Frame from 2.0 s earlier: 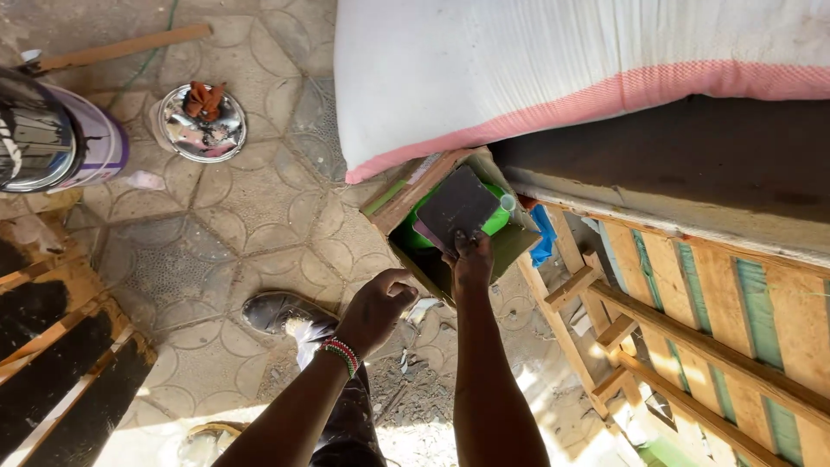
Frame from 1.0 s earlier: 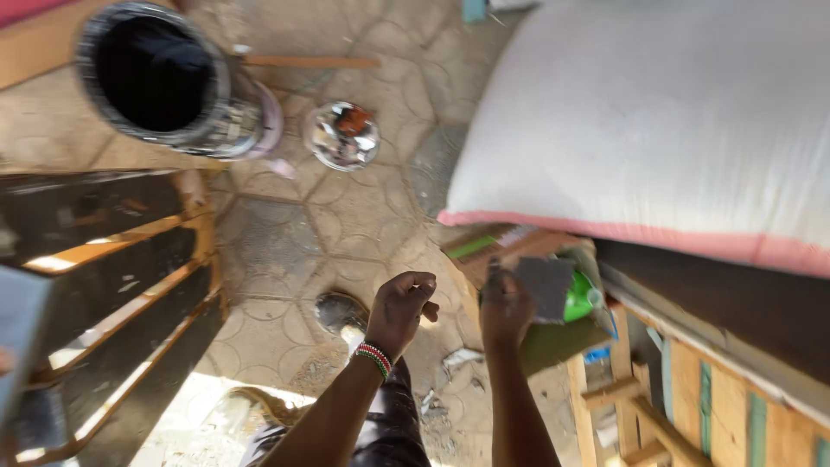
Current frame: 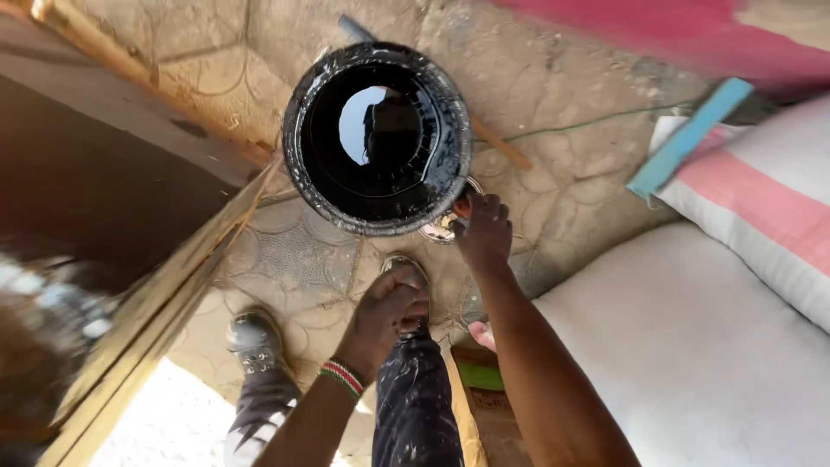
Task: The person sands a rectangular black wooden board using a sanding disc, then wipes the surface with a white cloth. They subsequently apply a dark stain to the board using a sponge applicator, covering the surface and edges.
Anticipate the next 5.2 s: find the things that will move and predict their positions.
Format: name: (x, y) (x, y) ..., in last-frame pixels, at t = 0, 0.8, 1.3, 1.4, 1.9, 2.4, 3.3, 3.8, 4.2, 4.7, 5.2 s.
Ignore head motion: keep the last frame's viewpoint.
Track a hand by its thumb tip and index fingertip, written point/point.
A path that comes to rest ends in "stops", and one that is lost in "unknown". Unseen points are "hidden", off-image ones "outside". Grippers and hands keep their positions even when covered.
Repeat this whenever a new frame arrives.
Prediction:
orange cloth applicator pad with black-stained head: (463, 206) (504, 265) (487, 327) (476, 334) (442, 342) (464, 313) (400, 365) (409, 327) (414, 273) (369, 279) (387, 163)
left hand: (412, 289)/(420, 277) (426, 293)/(429, 273) (438, 380)/(435, 324) (432, 380)/(429, 325) (377, 386)/(393, 371) (339, 379)/(362, 385) (294, 387)/(277, 350) (307, 395)/(335, 379) unknown
right hand: (453, 227)/(472, 196) (528, 246)/(492, 252) (537, 286)/(488, 256) (523, 304)/(471, 276) (482, 313)/(450, 275) (493, 286)/(454, 261) (417, 348)/(396, 329) (419, 299)/(401, 272) (442, 235)/(408, 203) (403, 270)/(374, 209) (384, 164)/(394, 121)

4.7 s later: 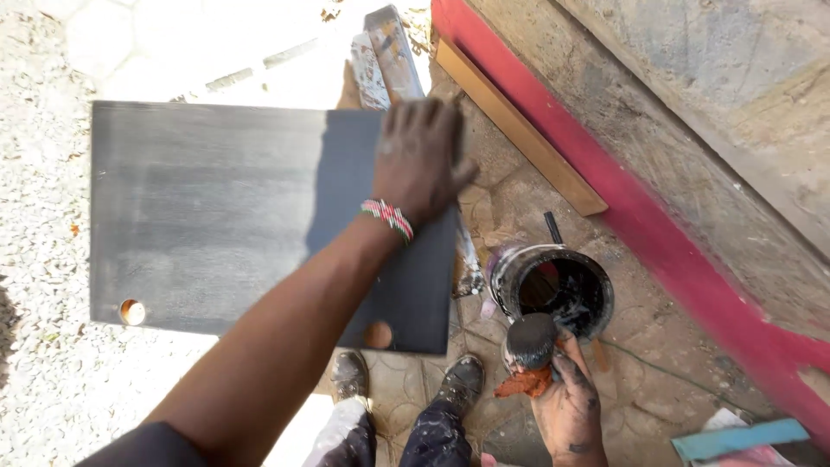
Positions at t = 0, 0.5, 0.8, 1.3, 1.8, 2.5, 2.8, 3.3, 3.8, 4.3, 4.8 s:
orange cloth applicator pad with black-stained head: (530, 349) (549, 304) (552, 288) (548, 294) (542, 313) (539, 308) (535, 322) (563, 320) (535, 321) (538, 349) (511, 271)
black rectangular wooden board with two hinge holes: (270, 223) (270, 223) (270, 223) (270, 223) (270, 223) (270, 223) (270, 223) (270, 223) (270, 223) (270, 223) (289, 240)
left hand: (470, 165)/(450, 117) (515, 372)/(528, 371) (507, 332)/(507, 330) (500, 302)/(502, 288) (494, 323)/(494, 306) (492, 305)/(493, 293) (492, 298)/(495, 288) (521, 332)/(529, 328) (481, 220)/(441, 225) (473, 187)/(473, 165) (455, 136)/(425, 118)
right hand: (557, 355)/(551, 322) (550, 304)/(564, 287) (555, 293)/(553, 285) (556, 289)/(546, 285) (546, 304)/(541, 299) (545, 299)/(543, 295) (536, 305)/(526, 297) (583, 297)/(561, 289) (561, 330)/(541, 294) (551, 355)/(549, 327) (510, 271)/(505, 264)

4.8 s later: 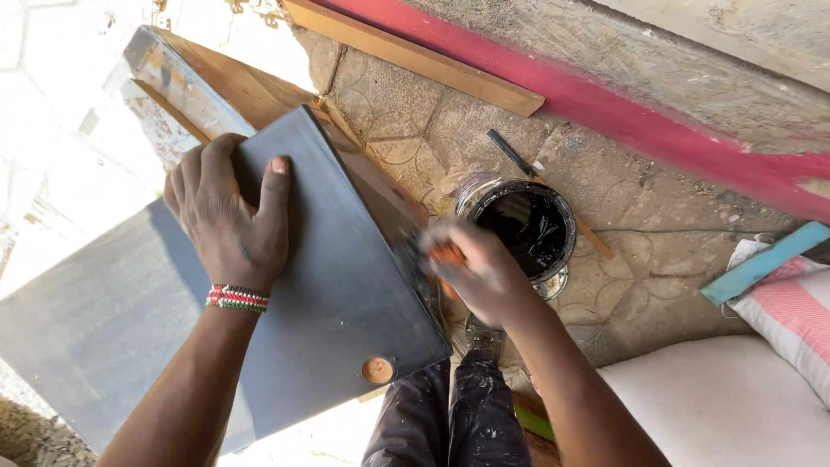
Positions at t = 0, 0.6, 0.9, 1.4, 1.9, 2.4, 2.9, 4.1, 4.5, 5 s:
orange cloth applicator pad with black-stained head: (431, 256) (468, 380) (441, 339) (319, 67) (419, 260) (450, 349) (353, 102) (429, 314) (373, 164) (371, 115)
black rectangular wooden board with two hinge holes: (231, 301) (229, 302) (225, 307) (220, 314) (227, 298) (224, 300) (200, 305) (212, 298) (207, 302) (204, 301)
left hand: (277, 159)/(245, 147) (292, 159)/(259, 148) (294, 162)/(258, 149) (303, 164)/(256, 140) (317, 160)/(259, 144) (315, 164)/(256, 148) (277, 156)/(253, 135) (258, 167)/(249, 146) (263, 161)/(253, 137) (268, 118)/(260, 176)
right hand: (428, 259)/(424, 249) (467, 380)/(462, 366) (460, 340)/(452, 338) (335, 65)/(333, 61) (426, 263)/(424, 254) (466, 346)/(456, 335) (377, 106)/(353, 83) (447, 317)/(445, 319) (418, 159)/(386, 156) (374, 90)/(368, 89)

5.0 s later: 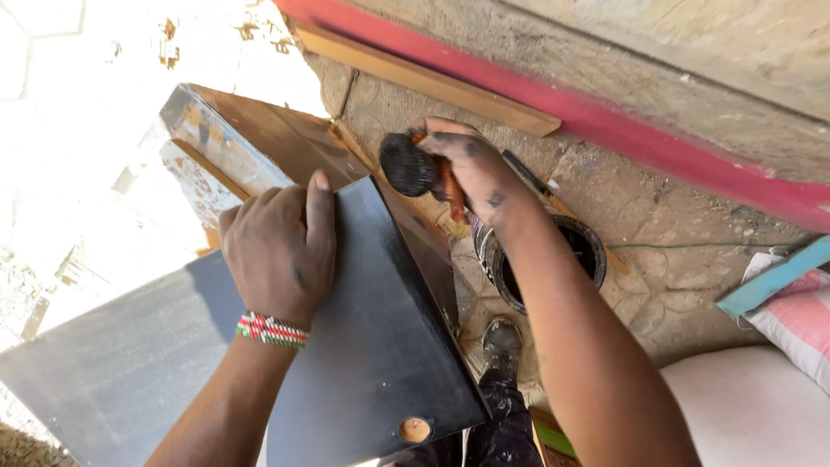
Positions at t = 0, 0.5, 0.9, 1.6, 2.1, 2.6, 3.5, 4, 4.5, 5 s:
orange cloth applicator pad with black-stained head: (415, 167) (442, 270) (502, 372) outside outside (444, 388) (541, 246) (544, 266) (537, 287) (536, 287)
black rectangular wooden board with two hinge holes: (249, 357) (268, 380) (276, 359) (249, 381) (262, 369) (256, 385) (317, 353) stops
left hand: (320, 182)/(308, 236) (293, 165)/(292, 249) (291, 149)/(290, 220) (241, 239)/(189, 222) (195, 287)/(148, 299) (177, 362)/(171, 387) (551, 376)/(552, 350) (497, 312)/(494, 303) (488, 301)/(500, 293) (478, 305)/(496, 293)
right hand: (421, 145)/(410, 141) (408, 232)/(401, 227) (490, 351)/(475, 338) outside/(395, 445) (391, 466)/(384, 423) (393, 358)/(401, 323) (545, 256)/(544, 238) (548, 253)/(539, 249) (542, 274)/(536, 268) (535, 280)/(530, 268)

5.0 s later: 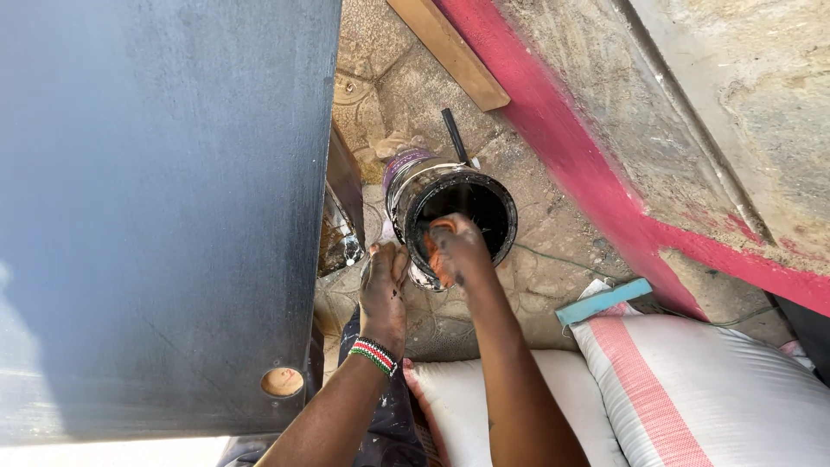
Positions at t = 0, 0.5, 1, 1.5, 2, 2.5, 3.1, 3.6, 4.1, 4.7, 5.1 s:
orange cloth applicator pad with black-stained head: (436, 246) (444, 236) (441, 230) (424, 256) (398, 298) (336, 399) (294, 439) (299, 324) (368, 91) outside (340, 225)
black rectangular wooden board with two hinge holes: (153, 208) (153, 208) (153, 208) (153, 208) (153, 208) (83, 170) (84, 166) (82, 122) (87, 118) stops
left hand: (371, 248)/(390, 245) (364, 245)/(387, 243) (361, 244)/(386, 240) (371, 243)/(394, 244) (289, 219)/(255, 193) (237, 167)/(163, 88) (253, 135)/(190, 44) outside outside (261, 25)/outside (273, 11)/outside
right hand: (437, 239)/(435, 226) (456, 229)/(454, 216) (449, 219)/(446, 209) (429, 236)/(425, 231) (413, 302)/(403, 262) (336, 402)/(333, 382) (303, 438)/(286, 405) (322, 339)/(317, 340) (374, 99)/(381, 84) outside (353, 221)/(340, 195)

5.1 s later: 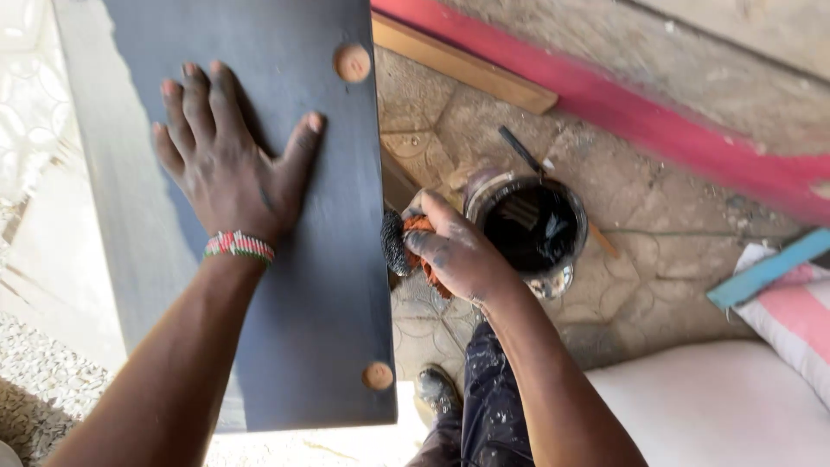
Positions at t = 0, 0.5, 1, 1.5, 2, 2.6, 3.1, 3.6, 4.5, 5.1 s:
orange cloth applicator pad with black-stained head: (403, 243) (426, 441) (387, 291) outside (401, 10) (405, 106) (433, 218) (475, 286) (379, 177) (405, 427)
black rectangular wooden board with two hinge holes: (244, 214) (246, 218) (249, 224) (245, 233) (249, 226) (247, 224) (247, 221) (251, 218) (234, 233) (247, 241)
left hand: (318, 118)/(213, 67) (316, 116)/(232, 93) (315, 116)/(211, 64) (317, 131)/(217, 72) (317, 130)/(216, 75) (320, 130)/(218, 77) (308, 129)/(216, 78) (350, 400)/(377, 443) (244, 433)/(279, 383) (263, 422)/(296, 388)
right hand: (409, 236)/(400, 221) (429, 430)/(429, 385) (416, 301)/(390, 300) outside (412, 23)/outside (406, 95)/(377, 82) (441, 217)/(423, 204) (491, 281)/(481, 262) (393, 160)/(375, 165) (401, 407)/(392, 396)

